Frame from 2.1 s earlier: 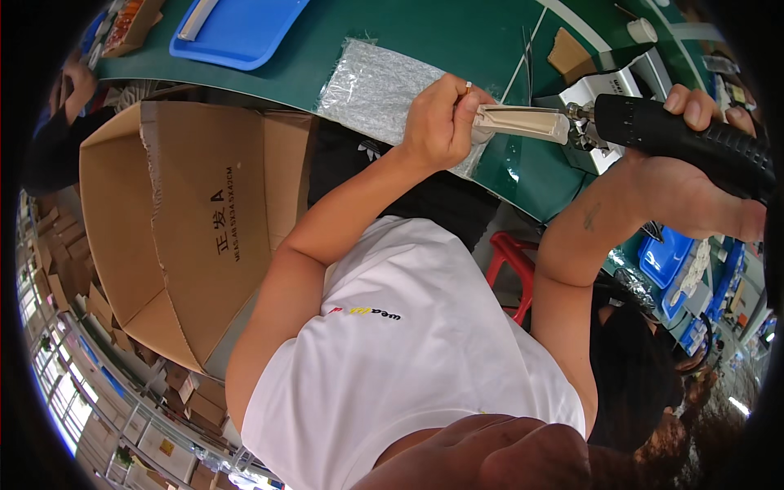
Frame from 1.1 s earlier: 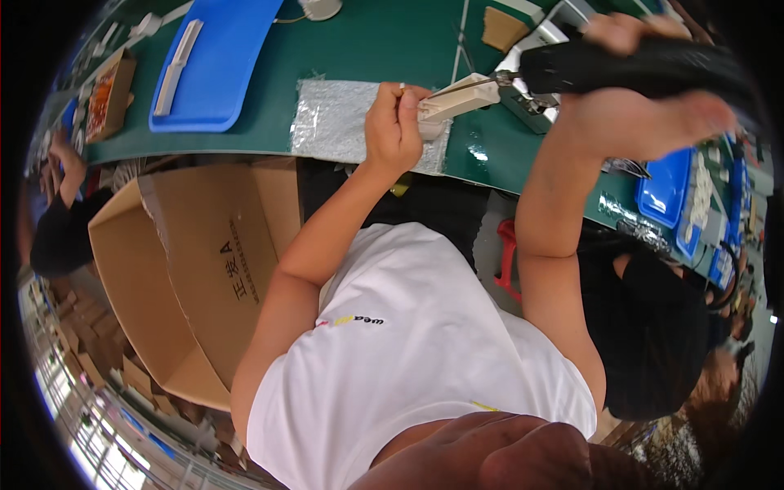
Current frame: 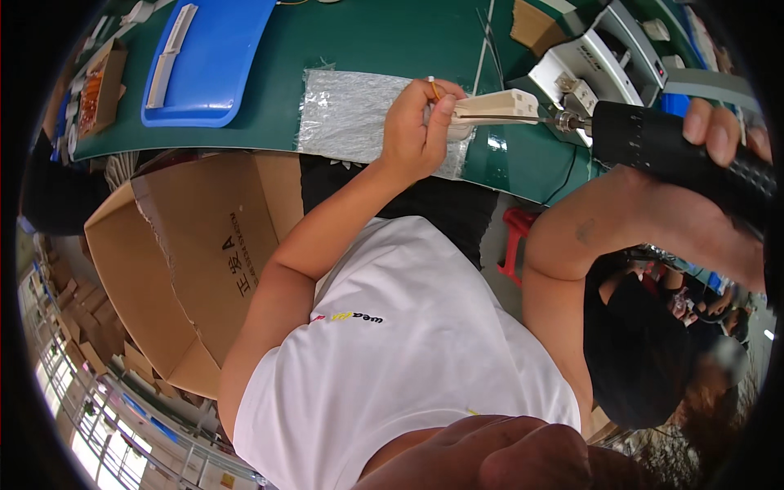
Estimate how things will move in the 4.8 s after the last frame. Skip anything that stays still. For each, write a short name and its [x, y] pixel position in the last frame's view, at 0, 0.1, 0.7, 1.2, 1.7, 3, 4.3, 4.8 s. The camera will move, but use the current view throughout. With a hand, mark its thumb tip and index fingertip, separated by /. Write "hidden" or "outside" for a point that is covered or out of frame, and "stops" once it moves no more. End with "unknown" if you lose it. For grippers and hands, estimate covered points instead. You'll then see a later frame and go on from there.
black electric screwdriver: [680, 153] [666, 134] [652, 140] [698, 155] [727, 145] [689, 192] [708, 148] [747, 180]
white plastic handle and round head assembly: [478, 111] [480, 114] [476, 116] [465, 112] [474, 116] [481, 116] [489, 111] outside
left hand: [448, 98]/[448, 103] [449, 101]/[447, 105] [449, 98]/[448, 102] [438, 92]/[441, 94] [447, 99]/[448, 102] [451, 100]/[456, 103] [461, 97]/[462, 99] outside
right hand: [759, 265]/[720, 95] [758, 274]/[715, 84] [740, 287]/[707, 112] [722, 242]/[682, 90] unknown

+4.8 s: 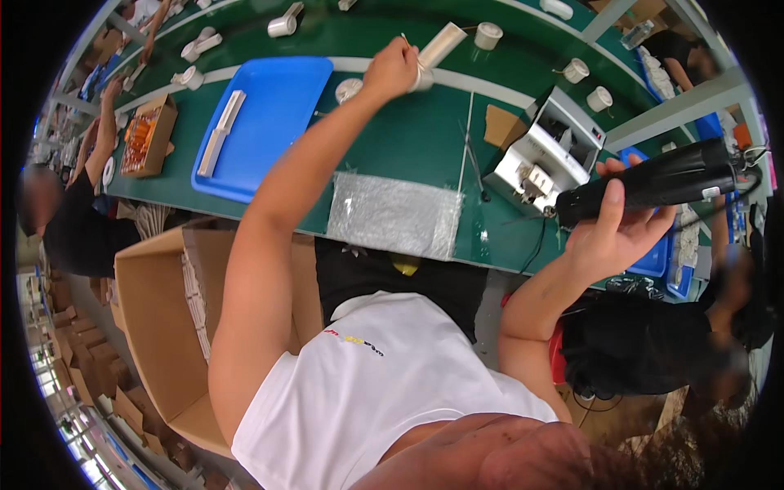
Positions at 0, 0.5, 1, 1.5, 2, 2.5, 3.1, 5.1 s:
black electric screwdriver: [649, 184] [639, 143] stops
white plastic handle and round head assembly: [432, 55] [393, 12] stops
white cylindrical housing with wire: [350, 92] [350, 92] [363, 92] [305, 195] [279, 232] [308, 202] [394, 196] [404, 221]
white plastic handle shell: [230, 110] [230, 110] [230, 110] [230, 110] [242, 112] [372, 142] [467, 256] [439, 214]
left hand: [420, 50]/[411, 53] [494, 28]/[479, 16] [368, 101]/[353, 75] [310, 182]/[311, 171] [295, 254]/[286, 210] [312, 198]/[308, 179] [413, 186]/[407, 168] [416, 238]/[424, 201]
right hand: [617, 180]/[669, 178] [636, 281]/[662, 240] [660, 300]/[647, 299] [371, 261]/[338, 273] [255, 108]/[238, 108] [366, 154]/[370, 117] [460, 257]/[476, 246] [428, 226]/[427, 185]

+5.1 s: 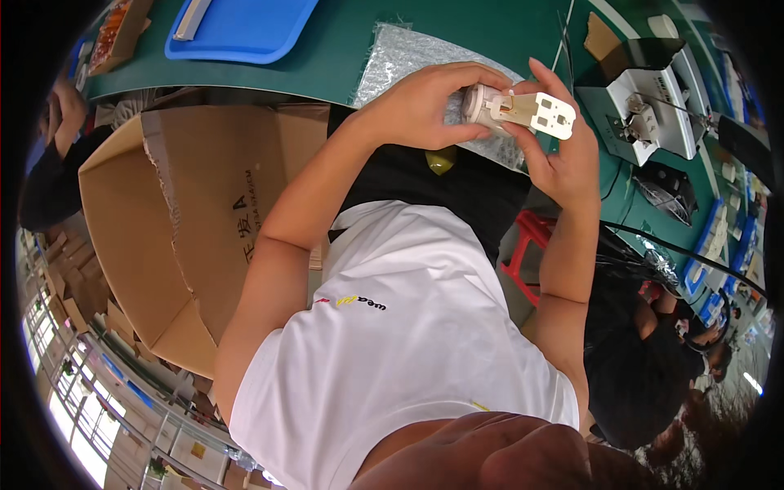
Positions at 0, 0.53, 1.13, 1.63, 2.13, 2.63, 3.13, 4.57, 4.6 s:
black electric screwdriver: [745, 145] [745, 145] [745, 145] [745, 145] [745, 145] [745, 145] [745, 145] [754, 182] [753, 181]
white cylindrical housing with wire: [481, 107] [480, 109] [483, 109] [490, 113] [492, 112] [493, 115] hidden [519, 114] [522, 113]
white plastic handle shell: [534, 113] [529, 109] [528, 105] [541, 109] [531, 110] [522, 110] [491, 95] [557, 105] [559, 104]
left hand: [483, 133]/[506, 88] [488, 134]/[510, 91] [486, 135]/[510, 90] [501, 139]/[518, 109] [495, 90]/[496, 88] [483, 115]/[501, 97] [460, 104]/[462, 97] [513, 74]/[515, 79] [514, 74]/[516, 78]
right hand: [509, 123]/[526, 70] [510, 125]/[519, 83] [503, 122]/[522, 95] [508, 123]/[528, 96] [501, 123]/[529, 94] [499, 126]/[527, 96] [485, 130]/[506, 98] unknown

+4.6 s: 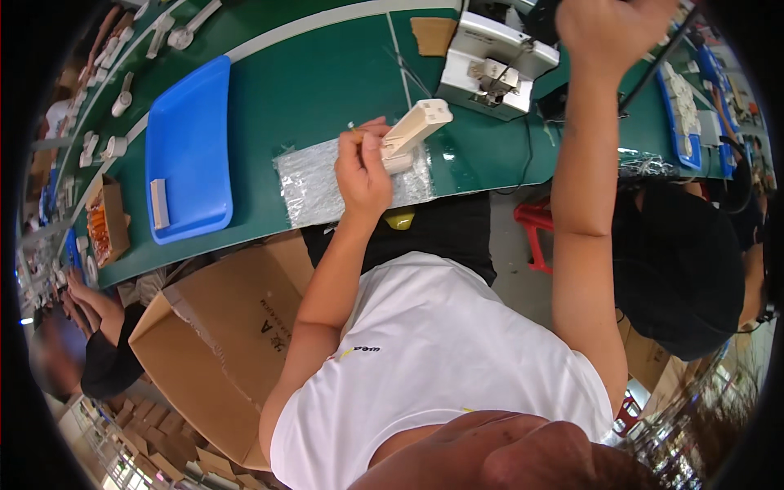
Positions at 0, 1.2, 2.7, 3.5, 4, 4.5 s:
black electric screwdriver: [548, 17] [508, 32] [461, 50] [512, 50] [603, 84] [538, 29]
left hand: [366, 137]/[374, 136] [369, 141]/[372, 140] [371, 144]/[376, 144] [387, 138]/[385, 141] [370, 142]/[379, 136] [370, 138]/[370, 138]

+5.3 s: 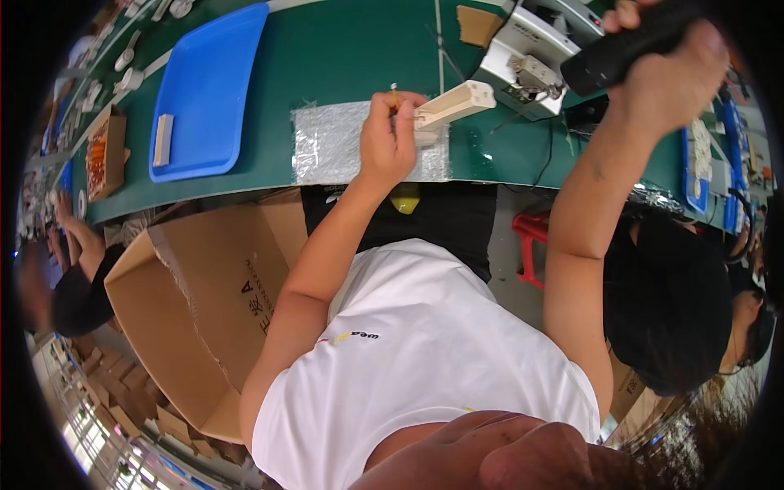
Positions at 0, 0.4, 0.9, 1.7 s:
black electric screwdriver: [631, 47] [596, 35] [629, 52] [681, 48]

